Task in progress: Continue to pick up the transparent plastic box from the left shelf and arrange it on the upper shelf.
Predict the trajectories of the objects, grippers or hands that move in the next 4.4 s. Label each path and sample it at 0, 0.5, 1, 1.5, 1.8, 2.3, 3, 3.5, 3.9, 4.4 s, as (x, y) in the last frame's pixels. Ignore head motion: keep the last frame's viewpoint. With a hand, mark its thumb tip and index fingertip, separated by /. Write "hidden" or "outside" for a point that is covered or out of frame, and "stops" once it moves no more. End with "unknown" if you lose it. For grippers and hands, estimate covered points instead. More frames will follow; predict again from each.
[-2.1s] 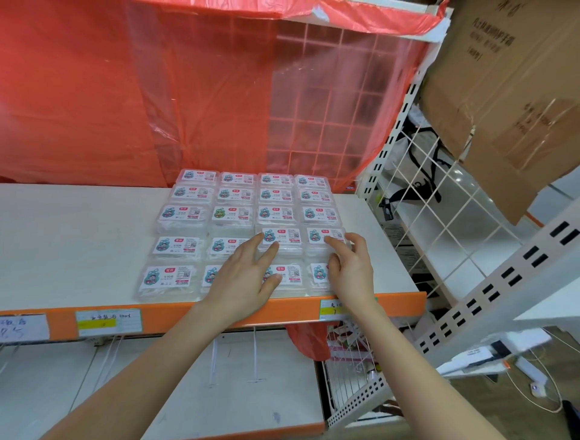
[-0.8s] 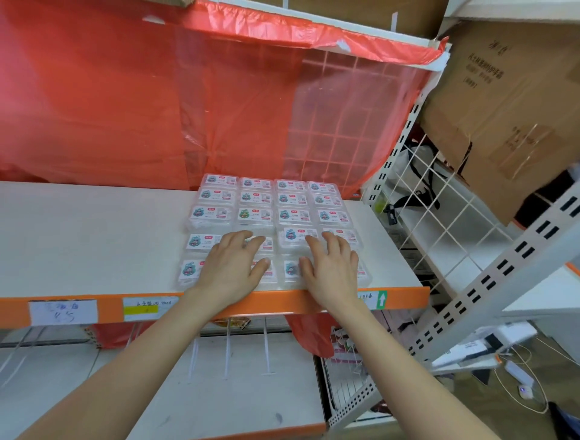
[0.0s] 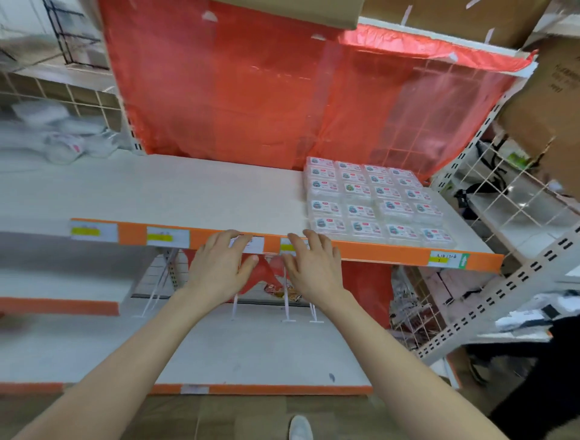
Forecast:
transparent plastic box with label: (41, 112) (41, 112) (41, 112) (41, 112) (41, 112) (28, 109) outside outside outside outside
left hand: (257, 255)/(246, 242) (129, 239)/(124, 233) (47, 181)/(36, 183) (6, 169)/outside outside outside outside outside outside/(1, 143) outside
right hand: (285, 251)/(291, 231) (164, 233)/(175, 233) (84, 175)/(91, 169) (48, 158)/(49, 147) (28, 121)/(39, 110) (19, 119)/(44, 104) outside (5, 130)/outside (5, 149)/(5, 160) (23, 120)/(48, 113)

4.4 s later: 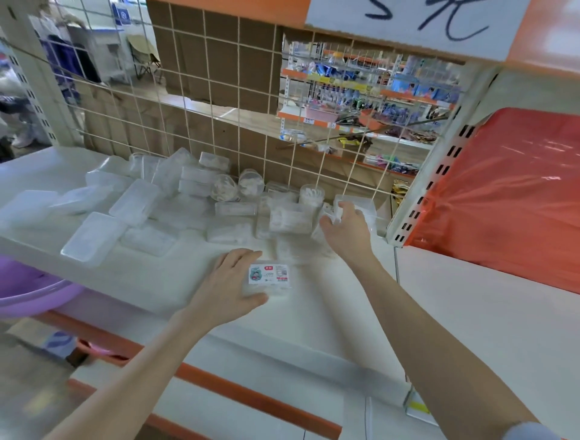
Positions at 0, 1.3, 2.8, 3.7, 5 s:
transparent plastic box with label: (268, 278) (268, 283) (269, 279) (328, 313) outside
transparent plastic box with label: (324, 223) (289, 244) (333, 285) (384, 317) outside
left hand: (267, 295)/(260, 247) (277, 273)/(273, 223) (272, 299)/(274, 263) (339, 338)/(326, 293) outside
right hand: (325, 214)/(338, 202) (301, 261)/(304, 224) (324, 295)/(334, 264) (385, 342)/(391, 309) outside

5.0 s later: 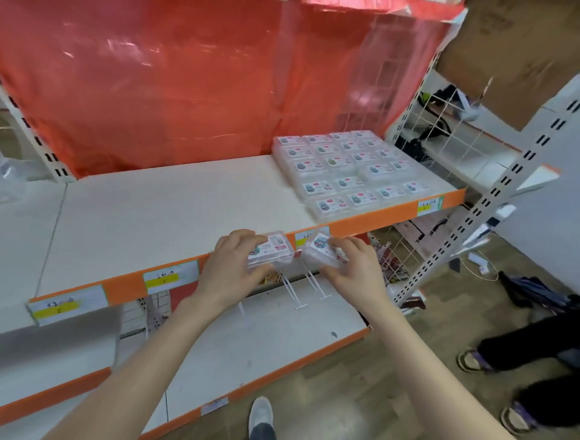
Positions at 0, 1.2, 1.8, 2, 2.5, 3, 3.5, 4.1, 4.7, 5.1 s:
transparent plastic box with label: (269, 250) (283, 208) (283, 208) (283, 208) (283, 208) (289, 209) (306, 184) (319, 186) stops
transparent plastic box with label: (324, 251) (347, 181) (352, 177) (352, 176) (350, 178) (351, 177) stops
left hand: (272, 265)/(264, 240) (340, 197)/(326, 192) (347, 202)/(327, 202) (350, 195)/(328, 189) (332, 188)/(309, 181) (297, 216)/(291, 188) (315, 192)/(308, 163) (329, 195)/(326, 176) (337, 201)/(328, 196) (345, 196)/(329, 186)
right hand: (323, 267)/(326, 242) (353, 193)/(344, 173) (361, 187)/(349, 177) (361, 186)/(349, 172) (359, 186)/(346, 179) (357, 186)/(342, 174) (352, 180)/(341, 175) (349, 184)/(344, 183) (352, 181)/(342, 180) (353, 180)/(341, 175)

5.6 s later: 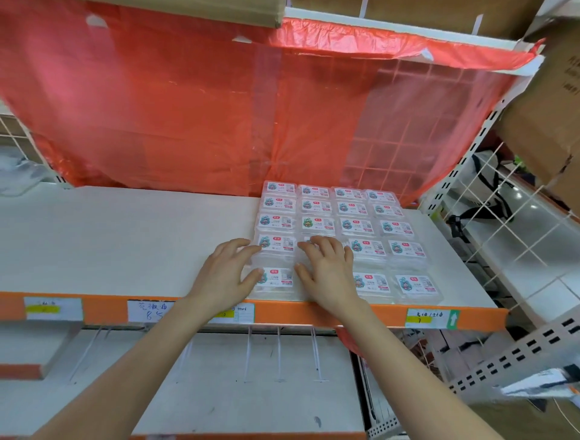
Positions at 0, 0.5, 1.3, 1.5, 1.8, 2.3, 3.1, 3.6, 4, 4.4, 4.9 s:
left hand: (262, 269)/(259, 242) (262, 284)/(255, 245) (128, 286)/(134, 253) (49, 297)/(69, 266) outside outside outside outside outside outside outside
right hand: (297, 264)/(300, 253) (295, 272)/(298, 259) (179, 278)/(188, 264) (113, 291)/(132, 275) outside/(32, 290) outside outside outside outside outside outside

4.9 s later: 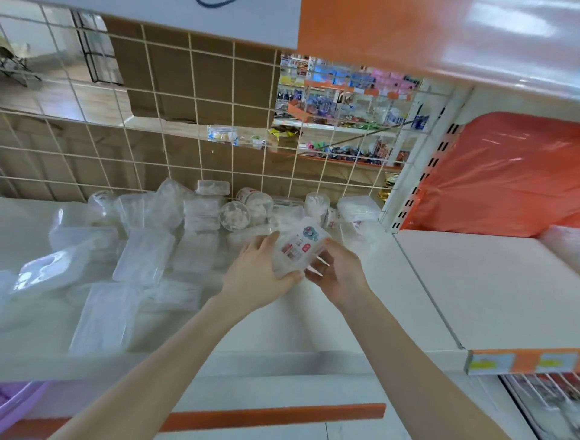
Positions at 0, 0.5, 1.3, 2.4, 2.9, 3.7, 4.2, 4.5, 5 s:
transparent plastic box with label: (300, 246) (294, 247) (266, 294) hidden (264, 302) stops
transparent plastic box with label: (319, 263) (319, 263) (319, 263) (315, 250) (297, 246) (300, 273) (303, 274) (317, 281) (330, 292)
left hand: (299, 266)/(277, 225) (300, 275)/(275, 238) (273, 312)/(268, 266) (305, 282)/(289, 230) (300, 273)/(281, 219) (284, 287)/(295, 241) (290, 294)/(285, 248) (270, 302)/(269, 270) (261, 315)/(258, 281)
right hand: (313, 245)/(308, 240) (296, 255)/(289, 249) (331, 260)/(332, 248) (332, 236)/(307, 255) (302, 252)/(289, 260) (310, 252)/(296, 255) (294, 293)/(296, 259) (312, 293)/(317, 267) (329, 312)/(334, 285)

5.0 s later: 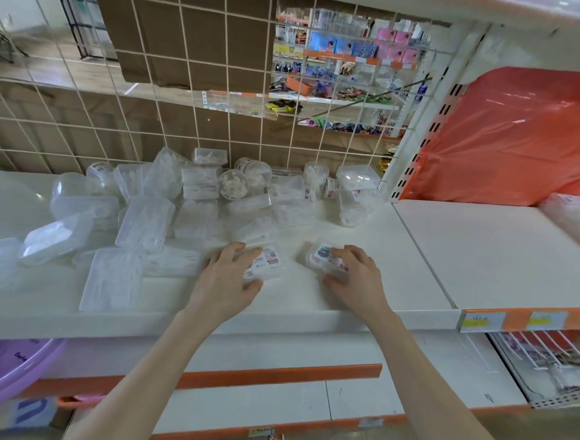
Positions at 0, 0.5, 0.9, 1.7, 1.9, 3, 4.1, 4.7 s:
transparent plastic box with label: (260, 263) (327, 272) (465, 306) outside outside outside outside outside
transparent plastic box with label: (329, 259) (370, 267) (488, 301) outside outside outside outside outside
left hand: (262, 278)/(258, 247) (325, 288)/(312, 253) (468, 325)/(423, 280) outside outside outside outside outside
right hand: (327, 277)/(333, 251) (375, 285)/(377, 255) (502, 328)/(497, 297) outside outside outside outside outside

